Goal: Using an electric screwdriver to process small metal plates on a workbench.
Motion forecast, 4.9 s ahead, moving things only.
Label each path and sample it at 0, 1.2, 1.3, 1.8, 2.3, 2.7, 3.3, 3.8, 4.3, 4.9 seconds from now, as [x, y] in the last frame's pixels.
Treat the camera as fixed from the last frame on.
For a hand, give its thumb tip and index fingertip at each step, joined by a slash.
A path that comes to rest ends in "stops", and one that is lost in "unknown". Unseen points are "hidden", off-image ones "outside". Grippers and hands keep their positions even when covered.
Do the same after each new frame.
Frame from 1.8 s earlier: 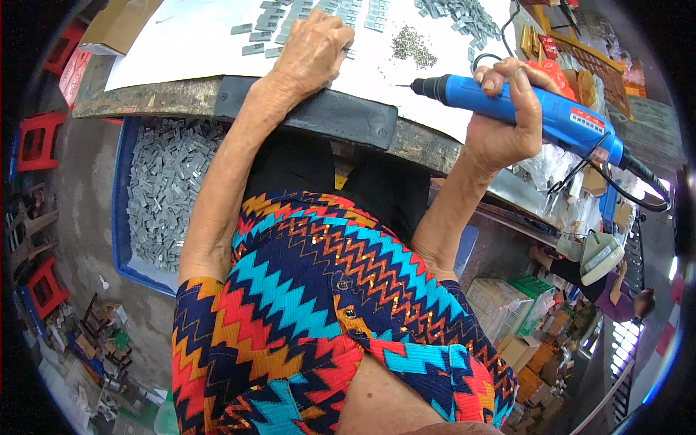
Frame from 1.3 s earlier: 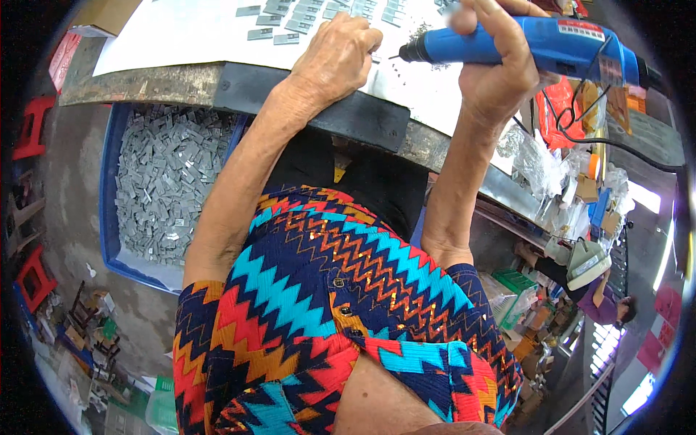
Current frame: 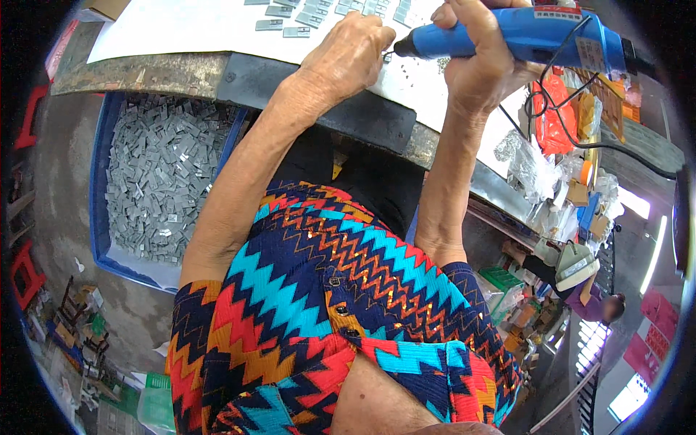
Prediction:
blue electric screwdriver: [520, 36] [521, 34] [522, 43] [538, 96] [555, 155] [539, 119] [539, 129] [535, 147] [536, 154] [534, 153]
small grey metal plate: [387, 59] [385, 59] [385, 58] [387, 62] [386, 50] [274, 120] hidden hidden hidden hidden
left hand: [378, 52]/[379, 46] [377, 57]/[376, 47] [377, 57]/[375, 46] [383, 62]/[381, 52] [384, 51]/[382, 44] [263, 117]/[270, 108] [269, 114]/[273, 92] [400, 80]/[389, 66] [393, 79]/[384, 72] [391, 82]/[384, 75]
right hand: outside [462, 14]/[484, 2] [456, 12]/[481, 1] [470, 54]/[510, 41] [527, 120]/[556, 105] [505, 77]/[521, 69] [536, 104]/[555, 88] [554, 134]/[569, 117] [552, 139]/[563, 120] [547, 136]/[566, 124]

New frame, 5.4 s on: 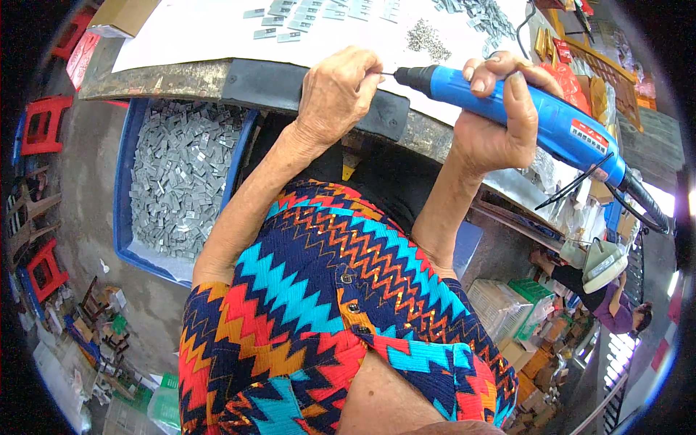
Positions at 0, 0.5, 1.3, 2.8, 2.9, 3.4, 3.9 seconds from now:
blue electric screwdriver: [518, 110] [516, 107] [520, 108] [501, 32] [486, 21] [473, 11] [468, 11]
small grey metal plate: [288, 37] [288, 37] [288, 37] [374, 55] stops
left hand: [378, 75]/[375, 71] [379, 78]/[375, 73] [313, 47]/[312, 34] [365, 52]/[362, 44] stops
right hand: [518, 88]/[537, 63] [515, 86]/[534, 61] [523, 83]/[539, 66] [465, 4]/outside [487, 7]/outside outside outside

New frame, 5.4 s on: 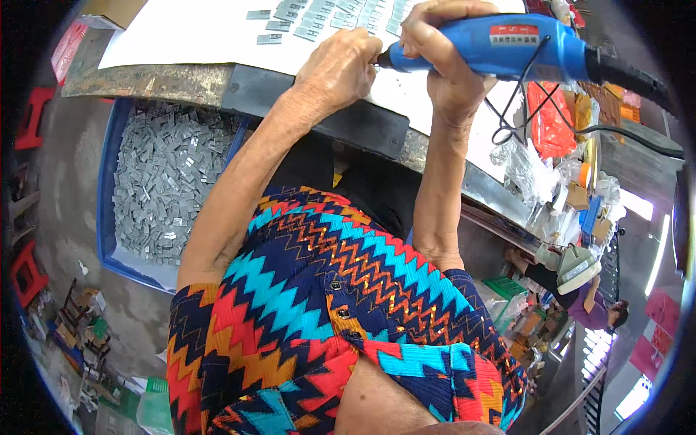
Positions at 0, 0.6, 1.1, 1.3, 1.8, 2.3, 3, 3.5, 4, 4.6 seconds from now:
blue electric screwdriver: [489, 48] [513, 130] [529, 146] [517, 132] [515, 126] [524, 146] [517, 146] stops
small grey metal plate: [375, 69] [377, 72] [364, 60] [316, 110] hidden hidden hidden hidden hidden hidden
left hand: [368, 63]/[366, 59] [370, 72]/[370, 64] [358, 66]/[361, 57] [318, 107]/[319, 102] [185, 179]/[186, 174] [384, 97]/[377, 74] [384, 91]/[374, 78] [382, 90]/[374, 84] stops
right hand: [413, 28]/[448, 11] [451, 90]/[490, 71] [513, 109]/[539, 102] [503, 98]/[528, 95] [490, 84]/[511, 79] [543, 137]/[556, 120] [534, 134]/[548, 119] [533, 135]/[548, 117] unknown

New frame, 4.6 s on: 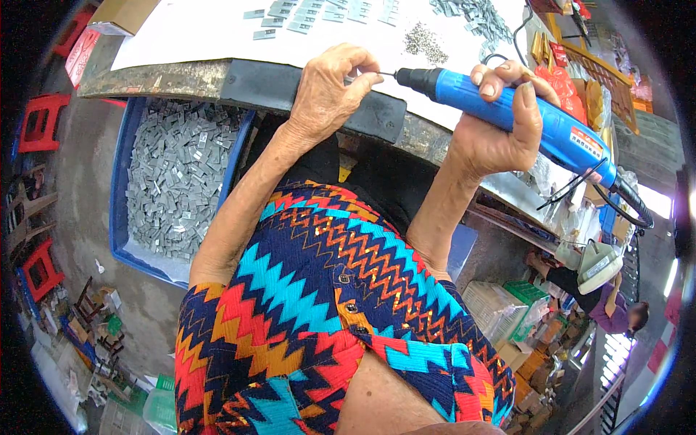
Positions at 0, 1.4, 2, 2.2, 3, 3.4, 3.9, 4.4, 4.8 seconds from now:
left hand: [377, 78]/[373, 73] [378, 82]/[376, 77] [380, 82]/[375, 75] [380, 82]/[376, 75] [378, 83]/[376, 78] [378, 87]/[376, 80] [376, 81]/[375, 72] [310, 45]/[313, 37] [290, 32]/[296, 23]
right hand: [527, 95]/[537, 77] [509, 82]/[522, 65] [519, 87]/[533, 71] [514, 87]/[528, 70] [511, 85]/[523, 66] [505, 82]/[520, 63] [523, 88]/[534, 70] [523, 91]/[540, 77] [523, 92]/[539, 81]

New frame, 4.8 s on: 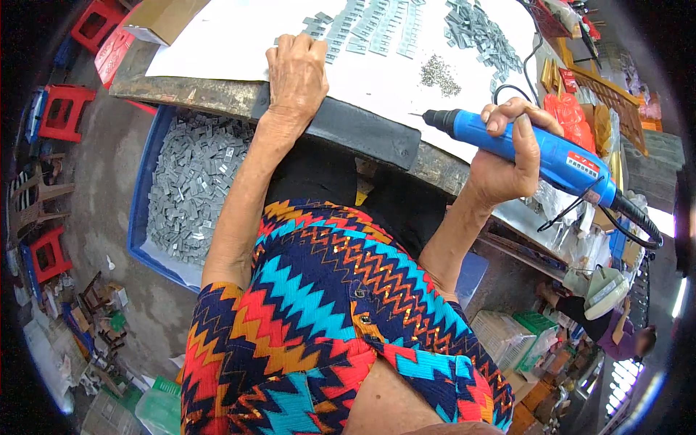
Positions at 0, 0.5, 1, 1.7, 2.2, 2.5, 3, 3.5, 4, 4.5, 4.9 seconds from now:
blue electric screwdriver: [525, 148] [520, 146] [520, 147] [523, 148] [524, 124] [517, 120] [517, 123] [514, 123] [519, 121] stops
small grey metal plate: hidden [340, 60] [342, 69] [362, 76] hidden hidden hidden hidden hidden hidden hidden
left hand: [317, 60]/[322, 52] [325, 67]/[335, 53] [335, 71]/[343, 61] [351, 76]/[358, 65] [393, 107]/[399, 90] [396, 109]/[396, 95] [396, 109]/[394, 97] [398, 108]/[395, 101] [397, 106]/[392, 98] stops
right hand: [523, 122]/[538, 111] [516, 120]/[531, 106] [516, 121]/[531, 109] [519, 121]/[535, 109] [511, 88]/[524, 80] [506, 85]/[520, 76] [509, 88]/[520, 80] [508, 91]/[519, 79] [510, 87]/[520, 76] stops

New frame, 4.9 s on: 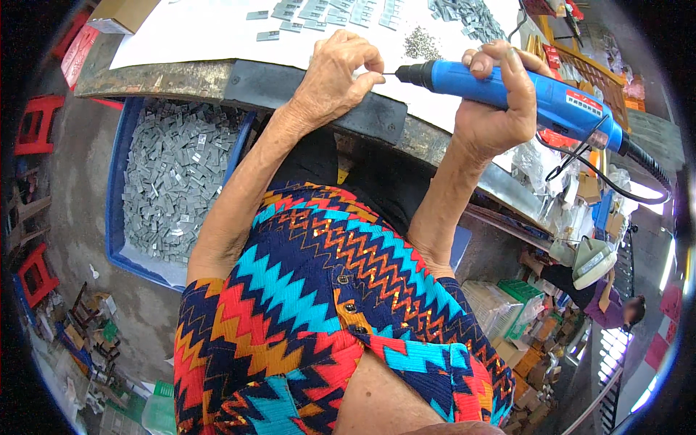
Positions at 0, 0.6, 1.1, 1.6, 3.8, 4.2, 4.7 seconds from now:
blue electric screwdriver: [515, 91] [514, 85] [517, 76] [511, 62] [473, 17] [462, 5] outside
left hand: [378, 78]/[372, 71] [374, 70]/[370, 65] [375, 69]/[371, 63] [373, 67]/[368, 54] [356, 54]/[355, 47] stops
right hand: [510, 62]/[522, 49] [508, 55]/[511, 43] [505, 47]/[514, 31] [503, 33]/[511, 21] outside outside outside

